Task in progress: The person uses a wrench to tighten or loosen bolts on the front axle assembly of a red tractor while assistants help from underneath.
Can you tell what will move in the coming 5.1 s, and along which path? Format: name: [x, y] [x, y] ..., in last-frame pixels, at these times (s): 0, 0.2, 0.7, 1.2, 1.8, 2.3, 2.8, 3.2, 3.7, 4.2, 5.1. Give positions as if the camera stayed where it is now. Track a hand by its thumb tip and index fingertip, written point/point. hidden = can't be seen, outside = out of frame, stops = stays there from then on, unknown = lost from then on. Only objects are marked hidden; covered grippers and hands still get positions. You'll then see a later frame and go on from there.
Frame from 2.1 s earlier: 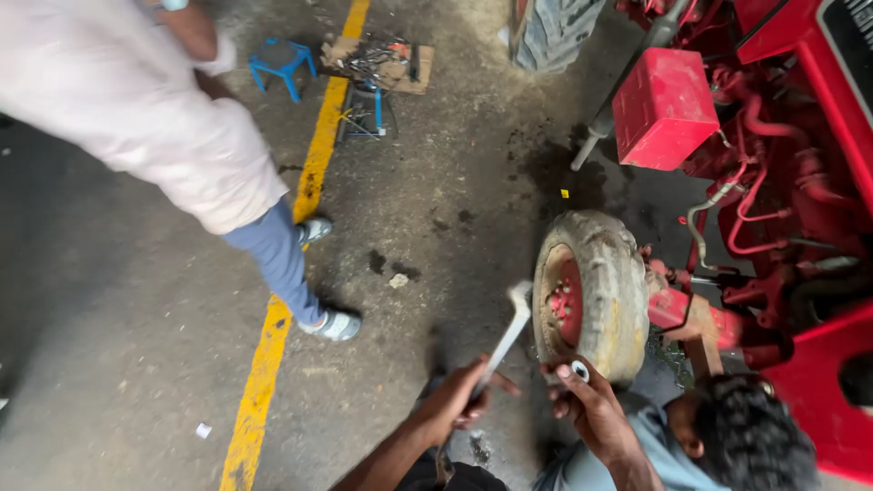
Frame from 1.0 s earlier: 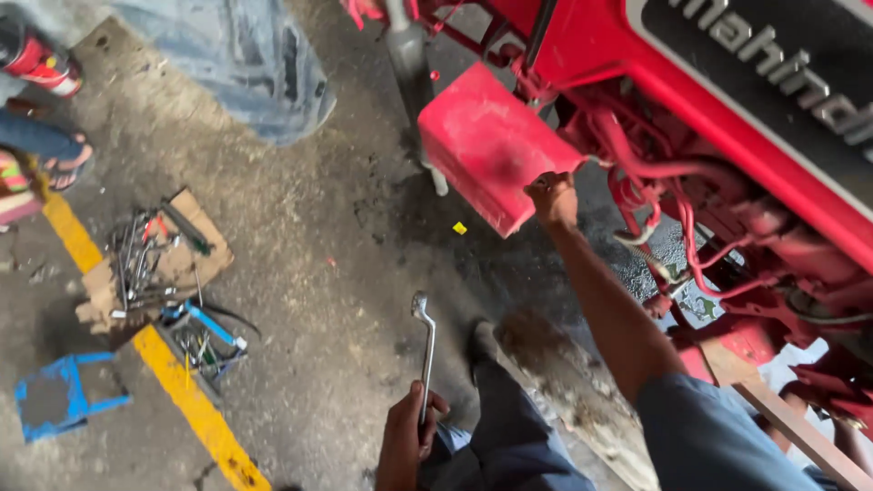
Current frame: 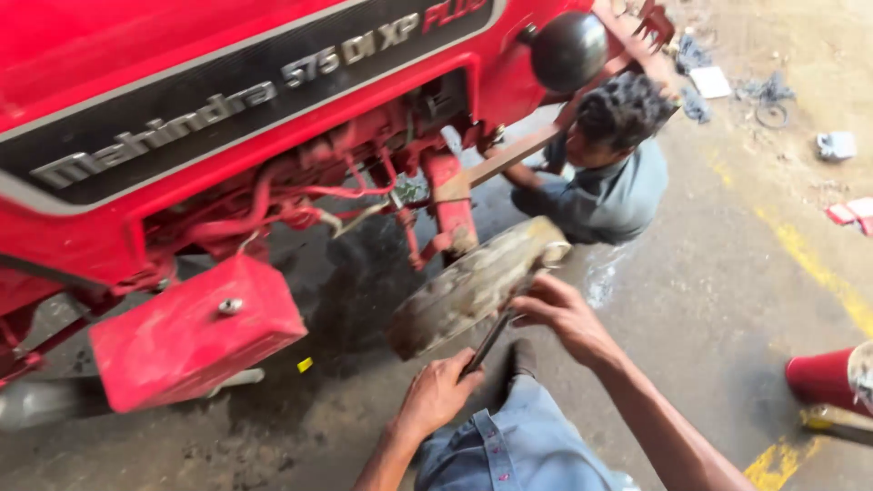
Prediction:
silver offset ring wrench: [494, 334] [549, 262] [530, 160] [493, 130] [509, 122] [488, 138] [532, 163] [537, 127] [512, 122] [496, 139] [483, 151]
left hand: [479, 373]/[473, 367] [519, 299]/[516, 284] [528, 186]/[527, 181] [518, 131]/[512, 128] [525, 126]/[505, 126] [525, 128]/[523, 128] [493, 153]/[488, 154] [510, 128]/[509, 126] [494, 136]/[493, 134] [496, 152]/[492, 141] [492, 149]/[493, 142]
right hand: [521, 302]/[514, 298] [585, 243]/[575, 239] [540, 152]/[531, 142] [512, 125]/[499, 118] [515, 115]/[507, 115] [491, 135]/[476, 129] [519, 158]/[517, 157] [541, 112]/[538, 118] [502, 105]/[498, 107] [497, 121]/[499, 138] [466, 171]/[464, 172]

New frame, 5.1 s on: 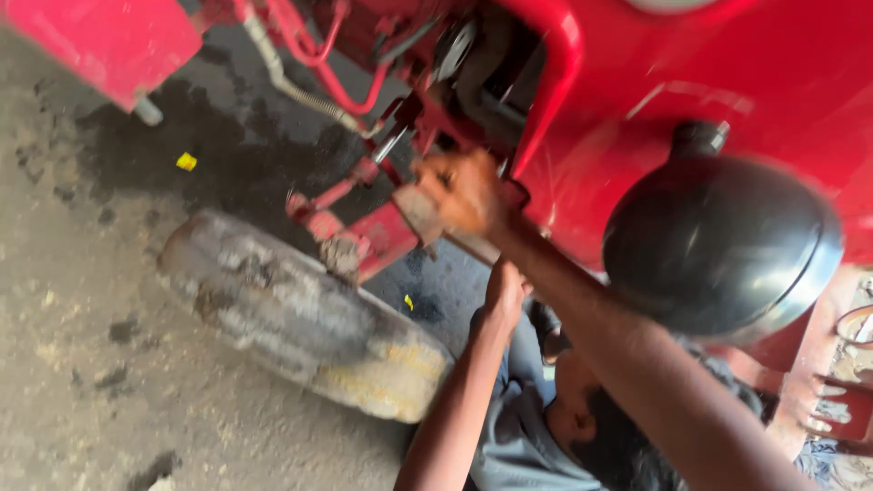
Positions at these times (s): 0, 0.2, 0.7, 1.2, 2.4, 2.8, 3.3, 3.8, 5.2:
silver offset ring wrench: [471, 194] [461, 177] [462, 174] [457, 165] [456, 187] [447, 174] [459, 185] hidden [497, 253]
left hand: [519, 241]/[534, 241] [499, 266]/[504, 259] [398, 283]/[392, 269] [409, 292]/[388, 293] [532, 121]/[517, 118] [558, 120]/[554, 117] [573, 130]/[567, 133] [432, 63]/[438, 66] [529, 295]/[546, 283]
right hand: [416, 173]/[422, 177] [423, 157]/[439, 172] [443, 165]/[427, 156] [430, 166]/[426, 161] [424, 183]/[420, 185] [419, 172]/[411, 173] [430, 176]/[423, 181] [419, 234]/[420, 231] [486, 253]/[484, 239]

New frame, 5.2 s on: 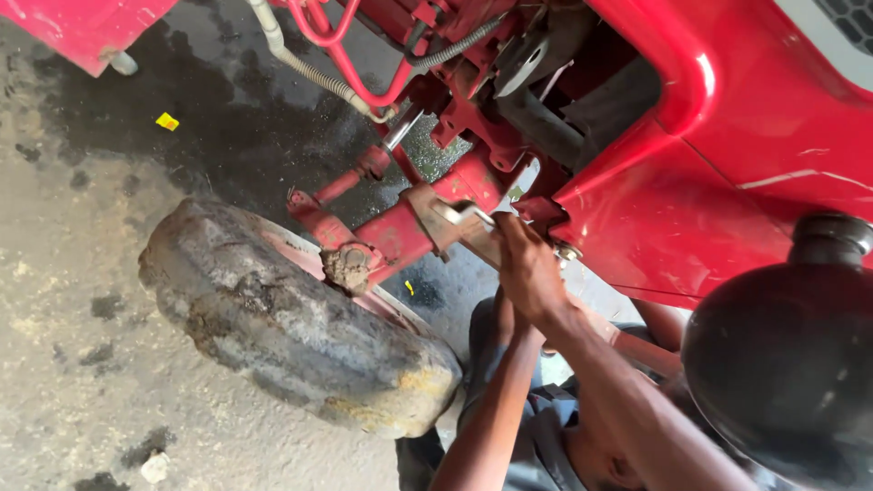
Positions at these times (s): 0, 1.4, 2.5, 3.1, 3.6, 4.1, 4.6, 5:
silver offset ring wrench: [502, 232] [565, 264] [486, 227] [565, 257] [523, 235] [469, 224] [482, 226] [497, 219]
left hand: [529, 272]/[545, 258] [556, 266]/[557, 261] [551, 272]/[547, 261] stops
right hand: [501, 238]/[499, 224] [576, 266]/[566, 240] [466, 233]/[454, 217] [556, 256]/[547, 239] [524, 243]/[521, 219] [467, 231]/[470, 218] [478, 231]/[474, 216] [495, 230]/[499, 224]

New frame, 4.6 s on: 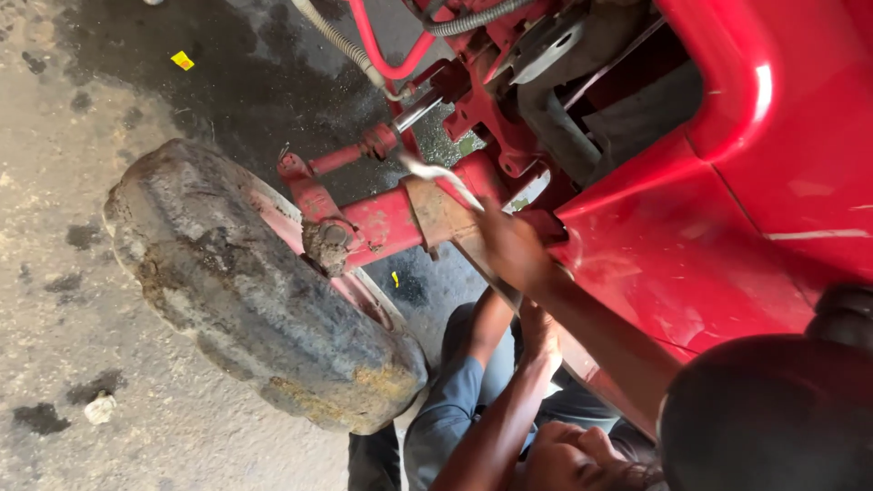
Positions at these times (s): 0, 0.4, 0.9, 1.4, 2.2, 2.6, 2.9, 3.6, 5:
silver offset ring wrench: [494, 225] [510, 220] [477, 216] [538, 274] [553, 258] [471, 221] [539, 275] [479, 221] [523, 257]
right hand: [488, 230]/[487, 213] [504, 231]/[510, 225] [463, 212]/[464, 201] [544, 271]/[546, 248] [535, 251]/[540, 231] [457, 219]/[463, 208] [541, 280]/[529, 249] [458, 229]/[464, 200] [531, 279]/[528, 241]

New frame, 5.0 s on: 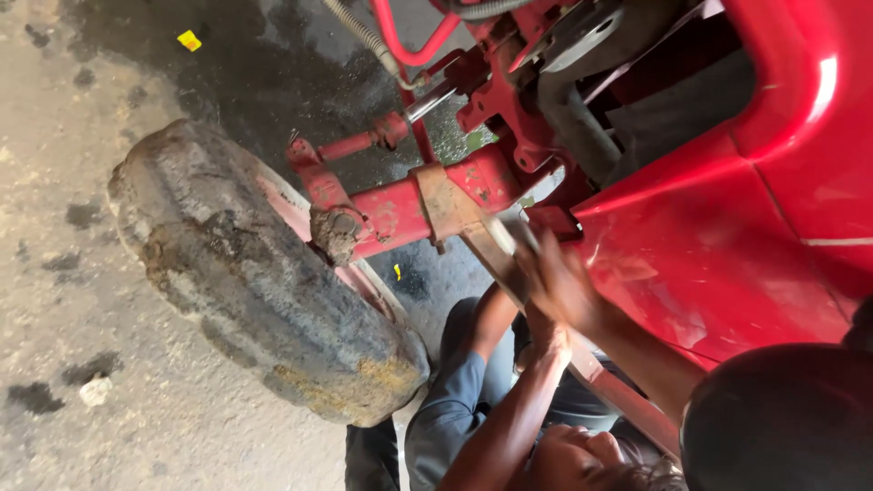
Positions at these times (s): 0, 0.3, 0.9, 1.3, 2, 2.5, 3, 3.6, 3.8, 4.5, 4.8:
silver offset ring wrench: [529, 252] [480, 212] [508, 227] [498, 221] [480, 223] [527, 260] [511, 239] [473, 220] [475, 222] [474, 215] [529, 226]
right hand: [537, 274]/[536, 236] [465, 204]/[468, 178] [509, 241]/[502, 210] [493, 232]/[493, 211] [460, 206]/[462, 194] [527, 257]/[513, 226] [496, 250]/[491, 218] [448, 197]/[449, 190] [454, 209]/[450, 205] [442, 186]/[448, 181] [510, 235]/[504, 230]

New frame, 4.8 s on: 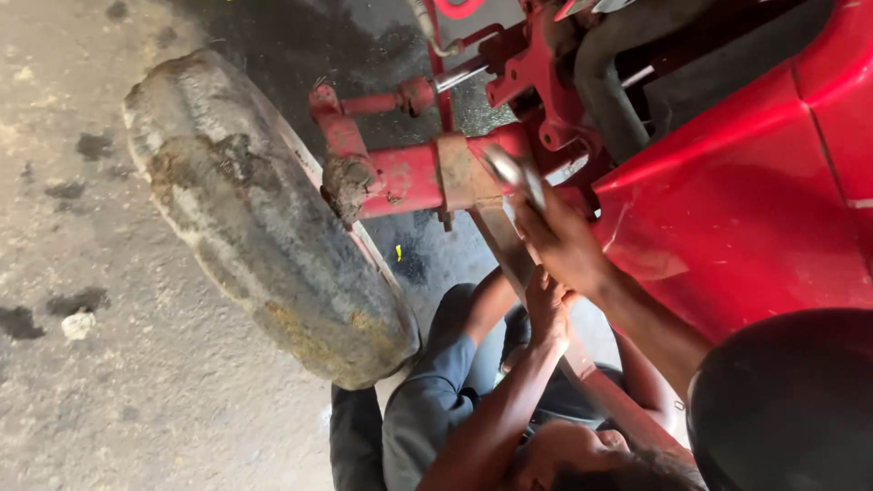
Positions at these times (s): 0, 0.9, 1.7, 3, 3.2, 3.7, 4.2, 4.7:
silver offset ring wrench: [540, 211] [565, 268] [538, 258] [524, 216] [562, 279] [508, 198] [507, 192] [558, 286]
left hand: [561, 271]/[559, 259] [554, 268]/[557, 254] [559, 269]/[564, 261] [560, 283]/[558, 272] [553, 274]/[554, 263] [553, 283]/[553, 280] [557, 277]/[564, 280] [549, 282]/[559, 276]
right hand: [521, 212]/[516, 206] [542, 251]/[538, 232] [534, 247]/[524, 225] [500, 216]/[492, 194] [542, 263]/[534, 232] [484, 189]/[483, 186] [479, 173]/[484, 175] [531, 276]/[523, 255]

